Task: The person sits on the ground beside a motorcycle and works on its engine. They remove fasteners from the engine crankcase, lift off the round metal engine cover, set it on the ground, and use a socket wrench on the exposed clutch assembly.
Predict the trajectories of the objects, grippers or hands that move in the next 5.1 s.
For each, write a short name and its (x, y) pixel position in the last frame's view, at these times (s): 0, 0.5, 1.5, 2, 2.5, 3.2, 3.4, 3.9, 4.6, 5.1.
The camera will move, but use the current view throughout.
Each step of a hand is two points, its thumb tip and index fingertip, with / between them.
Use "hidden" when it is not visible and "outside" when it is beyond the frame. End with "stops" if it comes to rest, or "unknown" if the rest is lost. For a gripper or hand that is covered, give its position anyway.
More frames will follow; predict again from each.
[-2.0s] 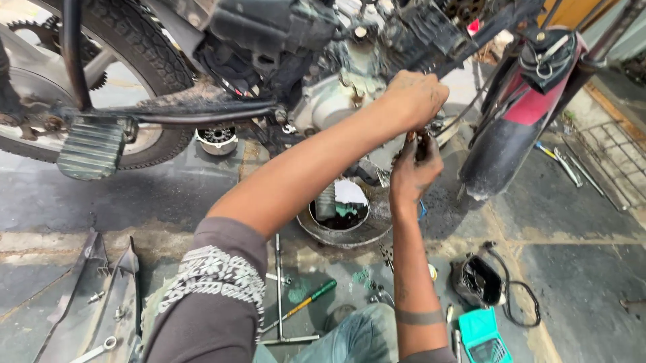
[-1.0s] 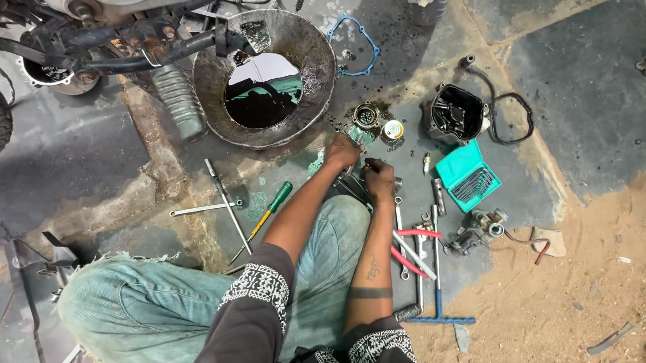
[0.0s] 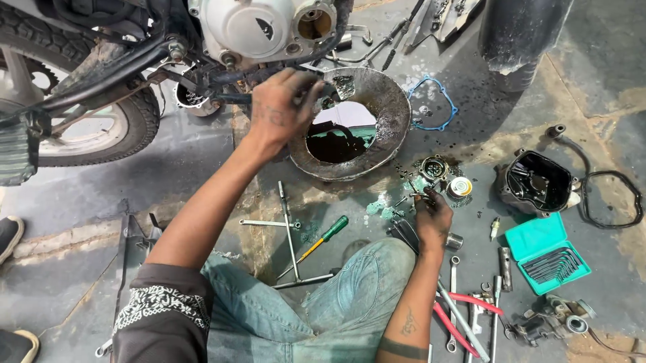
left hand: (323, 90)/(317, 84) (278, 198)/(272, 190) (169, 261)/(161, 264) (297, 218)/(290, 210) (300, 234)/(297, 221) (298, 241)/(295, 225) (299, 242)/(297, 223) (297, 245)/(296, 225) (306, 252)/(307, 231) (301, 201)/(294, 178)
right hand: (418, 198)/(424, 190) (427, 203)/(433, 194) (462, 295)/(473, 286) outside outside outside outside (462, 349)/(472, 343) (447, 321)/(458, 288) (450, 285)/(465, 270)

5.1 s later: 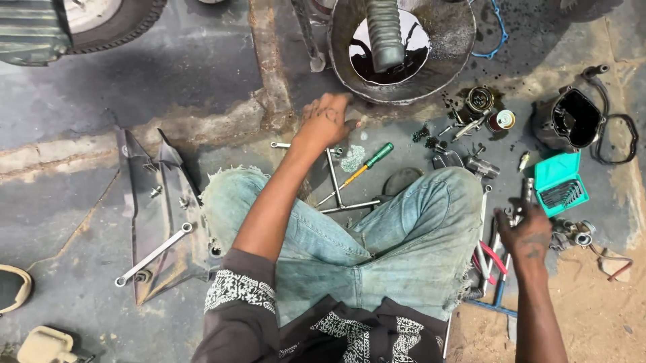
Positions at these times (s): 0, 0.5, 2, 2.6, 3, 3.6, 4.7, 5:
left hand: (359, 126)/(351, 99) (349, 94)/(339, 80) (355, 105)/(348, 87) (353, 123)/(350, 102) (353, 123)/(351, 101) (355, 128)/(353, 106) (355, 88)/(349, 70) (357, 29)/outside
right hand: (491, 214)/(505, 201) (348, 207)/(332, 194) outside outside outside outside outside outside

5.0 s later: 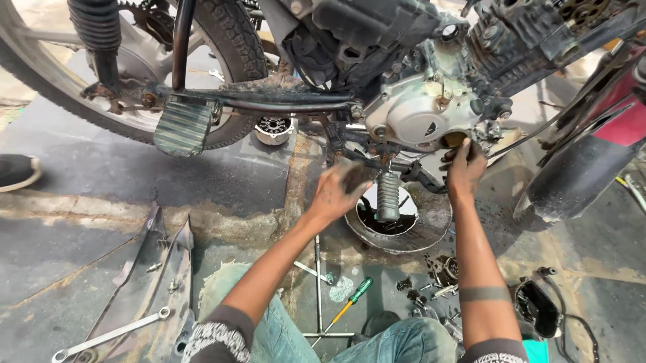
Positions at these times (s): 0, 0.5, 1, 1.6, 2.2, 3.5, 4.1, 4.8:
left hand: (371, 184)/(358, 163) (390, 148)/(355, 111) (387, 129)/(354, 126) (358, 111)/(346, 121) (359, 112)/(358, 121) (354, 116)/(350, 128) (357, 113)/(351, 122) (363, 122)/(346, 121)

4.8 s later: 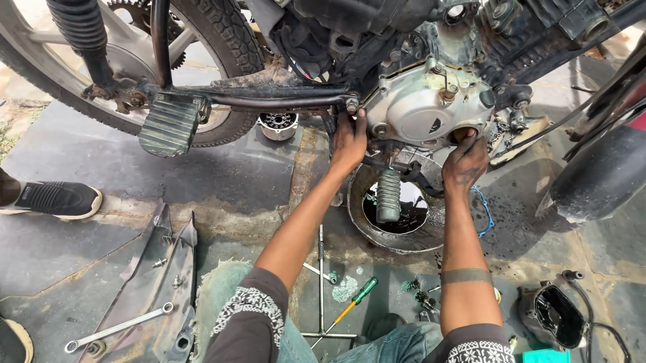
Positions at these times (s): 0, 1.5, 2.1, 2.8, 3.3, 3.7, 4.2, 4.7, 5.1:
left hand: (364, 112)/(349, 112) (384, 142)/(356, 109) (386, 142)/(354, 111) (386, 142)/(356, 110) (387, 143)/(357, 111) (387, 145)/(357, 114) (385, 141)/(352, 110) stops
right hand: (473, 130)/(467, 139) (475, 132)/(462, 140) (475, 132)/(462, 139) (477, 132)/(465, 137) (475, 130)/(466, 132) (475, 136)/(459, 146) (478, 137)/(463, 144) (483, 139)/(467, 145) (490, 130)/(485, 140)

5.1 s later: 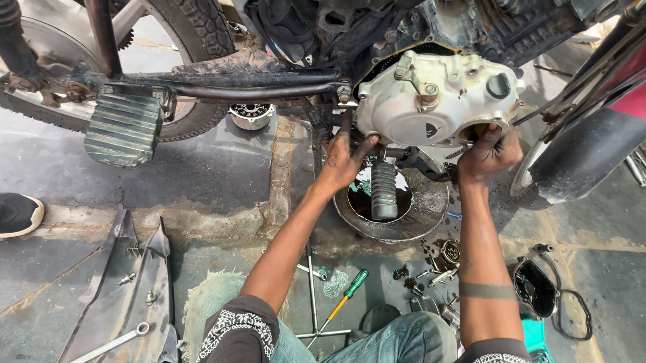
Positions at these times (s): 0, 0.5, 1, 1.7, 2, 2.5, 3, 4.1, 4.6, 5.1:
silver engine clutch cover: (438, 101) (440, 92) (468, 146) (437, 239) (395, 253) (360, 244) (310, 223) (298, 229) (294, 233) (289, 233)
left hand: (378, 140)/(351, 109) (382, 142)/(355, 119) (399, 173)/(369, 127) (353, 208)/(375, 177) (328, 233)/(340, 203) (296, 227)/(302, 201) (273, 189)/(268, 180) (272, 193)/(266, 188) (277, 192)/(275, 191) (281, 192)/(278, 191)
right hand: (499, 123)/(488, 131) (509, 106)/(508, 126) (535, 167)/(510, 167) (447, 264)/(462, 252) (423, 277)/(424, 260) (376, 285)/(387, 269) (329, 262)/(334, 258) (325, 268)/(335, 262) (302, 206)/(292, 200) (300, 202)/(302, 197)

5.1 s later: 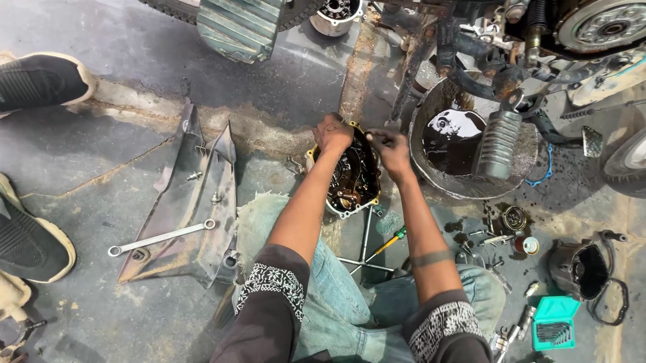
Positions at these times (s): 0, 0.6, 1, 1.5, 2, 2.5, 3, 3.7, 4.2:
silver engine clutch cover: (346, 171) (342, 169) (341, 168) (348, 164) (345, 160) (351, 158) (363, 166) (352, 156) (351, 159)
small metal pin: (369, 136) (417, 182) (475, 202) (474, 206) (472, 209) (471, 211) (433, 198) hidden hidden
left hand: (346, 126)/(342, 124) (346, 123)/(337, 118) (338, 125)/(330, 117) (322, 138)/(312, 131) (318, 134)/(310, 131) (342, 127)/(338, 109) (377, 183)/(379, 160) (368, 179)/(367, 180) (369, 186)/(366, 189)
right hand: (367, 141)/(368, 136) (425, 179)/(423, 173) (477, 212)/(473, 193) (511, 193)/(508, 191) (504, 194)/(508, 189) (466, 213)/(468, 205) (427, 202)/(429, 192) (378, 189)/(377, 179) (378, 191)/(377, 181)

